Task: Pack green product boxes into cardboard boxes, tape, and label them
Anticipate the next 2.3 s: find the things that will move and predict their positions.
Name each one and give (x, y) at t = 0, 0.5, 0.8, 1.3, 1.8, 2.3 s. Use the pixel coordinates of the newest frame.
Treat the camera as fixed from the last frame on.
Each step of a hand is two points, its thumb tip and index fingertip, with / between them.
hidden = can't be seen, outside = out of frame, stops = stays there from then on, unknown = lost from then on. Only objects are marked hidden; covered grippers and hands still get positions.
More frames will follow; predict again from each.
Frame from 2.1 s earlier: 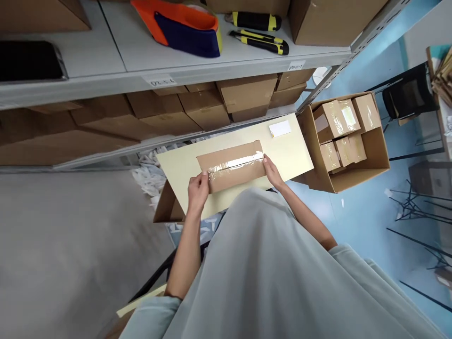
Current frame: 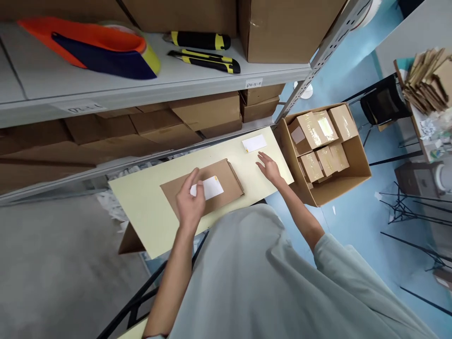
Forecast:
white label sticker: (254, 143) (254, 143) (254, 143) (261, 135) (268, 137) (278, 139)
left hand: (201, 181)/(199, 170) (247, 166)/(243, 159) (248, 160)/(244, 154) (257, 149)/(256, 139) (257, 149)/(259, 138) (260, 153)/(258, 139)
right hand: (257, 163)/(254, 157) (249, 152)/(244, 152) (248, 150)/(243, 153) (265, 136)/(264, 131) (275, 132)/(274, 137) (285, 137)/(282, 144)

